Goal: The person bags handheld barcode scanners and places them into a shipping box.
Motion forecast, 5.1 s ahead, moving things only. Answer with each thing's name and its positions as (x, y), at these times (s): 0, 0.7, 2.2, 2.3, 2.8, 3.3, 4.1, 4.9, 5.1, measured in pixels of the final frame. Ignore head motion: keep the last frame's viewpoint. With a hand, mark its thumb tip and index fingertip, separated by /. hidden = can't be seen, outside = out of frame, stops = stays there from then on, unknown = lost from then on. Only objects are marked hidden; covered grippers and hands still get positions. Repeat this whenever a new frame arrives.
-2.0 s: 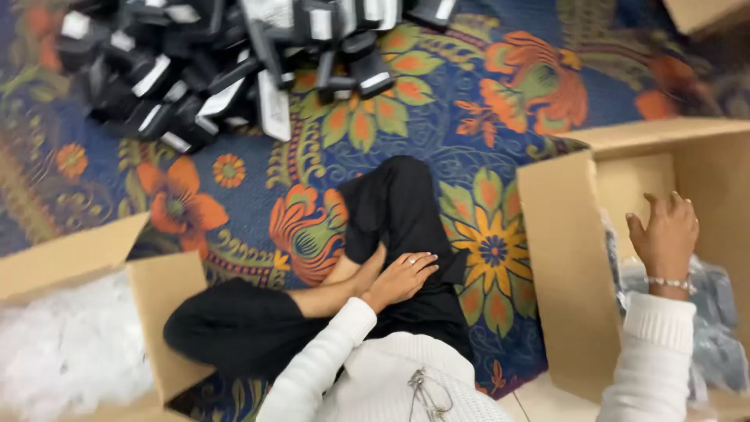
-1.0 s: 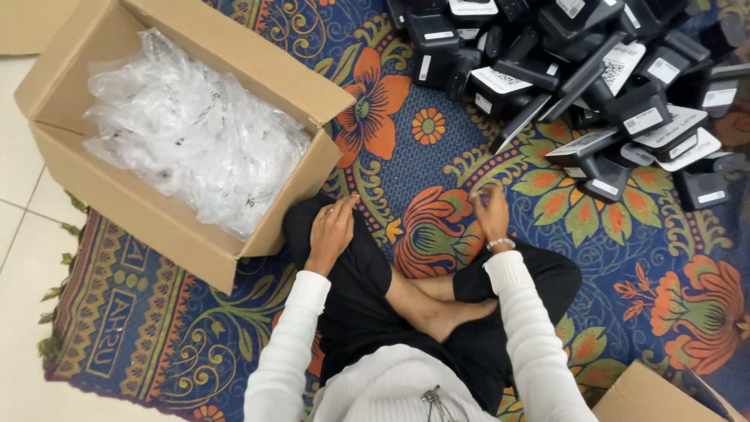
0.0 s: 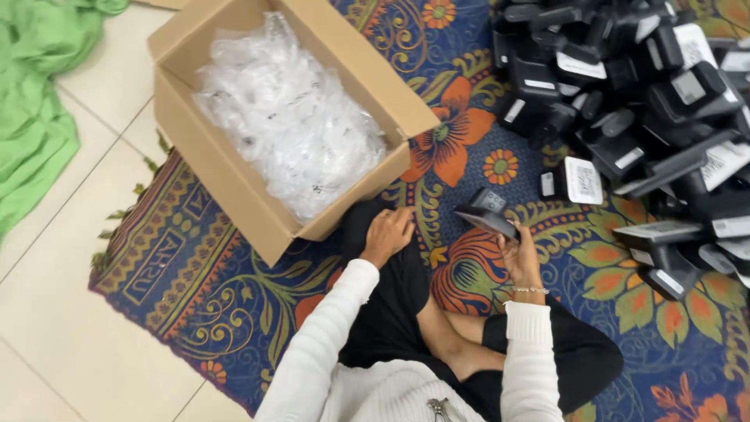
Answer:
clear plastic bag: hidden (307, 137) (549, 324) (524, 326) (535, 314) (542, 305) (526, 308) (516, 305) (516, 303)
left hand: (411, 220)/(412, 208) (316, 136)/(315, 123) (499, 327)/(512, 308) (507, 317)/(522, 292) (506, 275)/(513, 275) (511, 329)/(515, 285) (500, 285)/(503, 270) (543, 326)/(544, 313) (540, 321)/(537, 313)
right hand: (519, 220)/(510, 218) (423, 279)/(433, 258) (574, 341)/(595, 328) (551, 338)/(568, 318) (583, 352)/(578, 352) (605, 338)/(596, 328) (572, 337)/(582, 328) (543, 332)/(544, 324) (545, 330)/(545, 321)

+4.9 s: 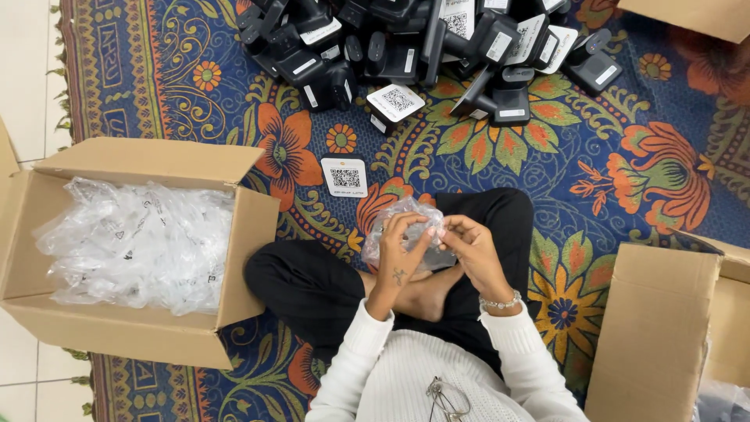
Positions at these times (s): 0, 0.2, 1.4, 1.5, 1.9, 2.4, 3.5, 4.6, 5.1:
clear plastic bag: (404, 231) (404, 230) (432, 257) (424, 259) (437, 256) (449, 256) (410, 207) (413, 226) (440, 222)
left hand: (429, 230)/(422, 220) (424, 228)/(419, 224) (403, 230)/(391, 218) (405, 230)/(394, 216) (398, 225)/(394, 214) (414, 238)/(417, 235) (417, 155)/(410, 161) (336, 156)/(339, 162) (359, 176)/(360, 172)
right hand: (443, 231)/(440, 224) (443, 229)/(440, 221) (488, 196)/(488, 194) (491, 199)/(491, 195) (501, 188)/(505, 185) (500, 188)/(504, 185) (460, 180)/(460, 164) (484, 212)/(492, 205) (524, 198)/(530, 189)

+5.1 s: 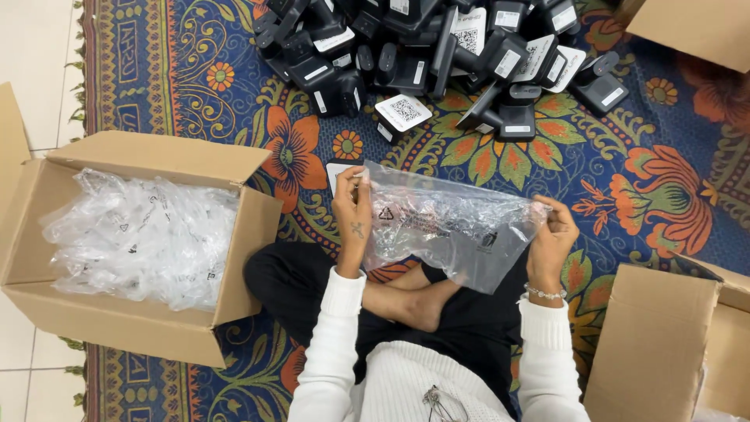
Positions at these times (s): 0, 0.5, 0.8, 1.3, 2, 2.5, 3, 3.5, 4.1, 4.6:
clear plastic bag: (445, 227) (454, 207) (389, 205) (392, 194) (371, 195) (406, 201) (416, 222) (422, 214) (422, 209) (426, 209)
left hand: (367, 178)/(369, 174) (382, 178)/(384, 159) (388, 177)/(379, 155) (373, 160)/(377, 132) (333, 161)/(346, 146) (348, 198)/(343, 176) (382, 241)/(371, 222) (369, 226)/(364, 215) (359, 218)/(359, 219) (352, 211)/(352, 213)
right hand: (532, 207)/(538, 198) (540, 199)/(547, 194) (525, 203)/(522, 173) (428, 244)/(414, 228) (395, 236)/(374, 233) (460, 207)/(476, 194) (464, 221)/(472, 213) (477, 212)/(478, 215) (486, 216)/(484, 221) (489, 217)/(488, 221)

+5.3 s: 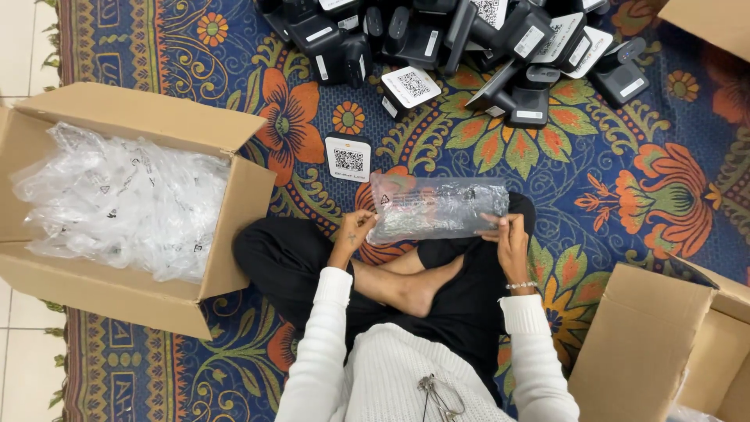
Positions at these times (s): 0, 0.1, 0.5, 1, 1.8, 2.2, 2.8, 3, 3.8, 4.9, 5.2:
black scanner with white QR-code face: (348, 159) (348, 159) (348, 159) (348, 159) (348, 159) (367, 160) (502, 239) (506, 250) (465, 223) (408, 195) (413, 194)
clear plastic bag: (437, 207) (437, 207) (414, 208) (352, 190) (305, 179) (304, 181) (354, 161) (373, 173) (424, 179) (403, 209) (414, 209)
left hand: (378, 217)/(377, 216) (373, 216)/(371, 219) (356, 207)/(344, 198) (396, 193)/(373, 176) (345, 193)/(338, 168) (346, 187)/(343, 160) (417, 198)/(425, 168) (436, 214)/(447, 176) (472, 275)/(492, 228) (413, 224)/(421, 212) (402, 233)/(400, 228)
right hand: (505, 217)/(501, 221) (507, 216)/(503, 221) (470, 213)/(471, 215) (398, 222)/(395, 205) (381, 142)/(385, 130) (374, 159)/(385, 138) (522, 233)/(503, 220) (513, 236)/(496, 219) (478, 244)/(489, 225) (409, 214)/(408, 196) (434, 229)/(434, 207)

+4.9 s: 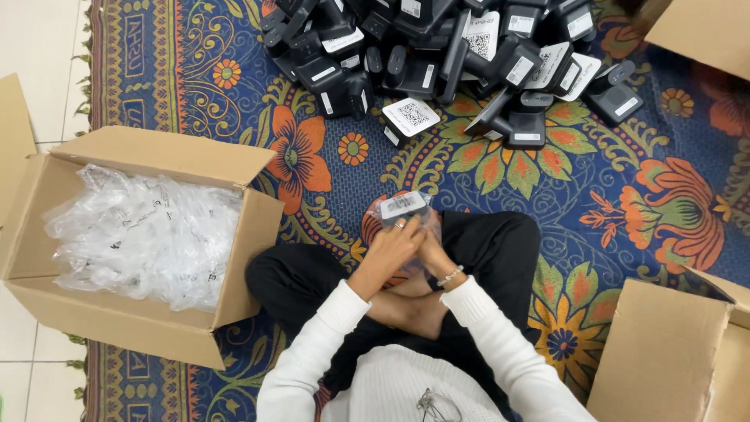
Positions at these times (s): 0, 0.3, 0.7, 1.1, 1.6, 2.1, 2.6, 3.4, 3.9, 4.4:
black scanner with white QR-code face: (403, 213) (408, 212) (407, 208) (409, 204) (411, 216) (414, 225) (412, 220) (451, 220) (650, 330) outside
clear plastic bag: (401, 229) (411, 227) (408, 218) (410, 208) (413, 216) (413, 225) (411, 221) (446, 218) (651, 321) outside
left hand: (411, 241)/(417, 229) (401, 250)/(399, 246) (391, 231)/(393, 220) (371, 222)/(366, 224) (386, 225)/(391, 220) (389, 245)/(411, 208) (403, 244)/(400, 218) (442, 249)/(423, 217) (577, 335)/(587, 280) (525, 354)/(539, 344)
right hand: (409, 234)/(406, 216) (431, 245)/(430, 225) (448, 227)/(438, 213) (449, 213)/(452, 201) (444, 221)/(447, 218) (451, 233)/(432, 212) (439, 239)/(436, 211) (466, 240)/(462, 225) (642, 356)/(629, 340) outside

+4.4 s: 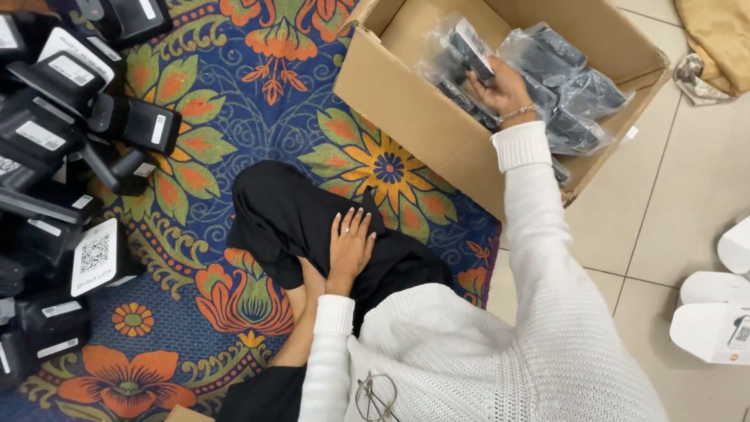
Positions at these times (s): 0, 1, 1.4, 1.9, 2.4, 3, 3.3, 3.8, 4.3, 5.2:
black scanner with white QR-code face: (465, 52) (394, 83) (394, 83) (394, 83) (394, 83) (394, 83) (394, 83) (394, 83) (394, 83) (403, 69)
clear plastic bag: (458, 52) (391, 81) (391, 81) (391, 81) (391, 81) (391, 81) (391, 81) (391, 81) (391, 81) (404, 65)
cardboard shipping box of bagged scanners: (504, 94) (494, 63) (459, 48) (423, 18) (416, 6) (381, 55) (391, 70) (390, 59) (397, 60) (397, 60)
left hand: (374, 232)/(368, 213) (374, 229)/(368, 211) (375, 228)/(370, 210) (377, 229)/(370, 211) (377, 229)/(371, 211) (375, 224)/(363, 200) (345, 180)/(319, 186) (337, 148)/(336, 148) (329, 186)/(312, 174) (325, 188)/(314, 174)
right hand: (489, 54)/(479, 58) (512, 155)/(523, 138) (396, 50)/(399, 38) (324, 21)/(309, 14) (457, 86)/(449, 76) (319, 160)/(314, 142) (425, 43)/outside (408, 36)/(413, 12) (364, 132)/(359, 116) (420, 94)/(420, 80)

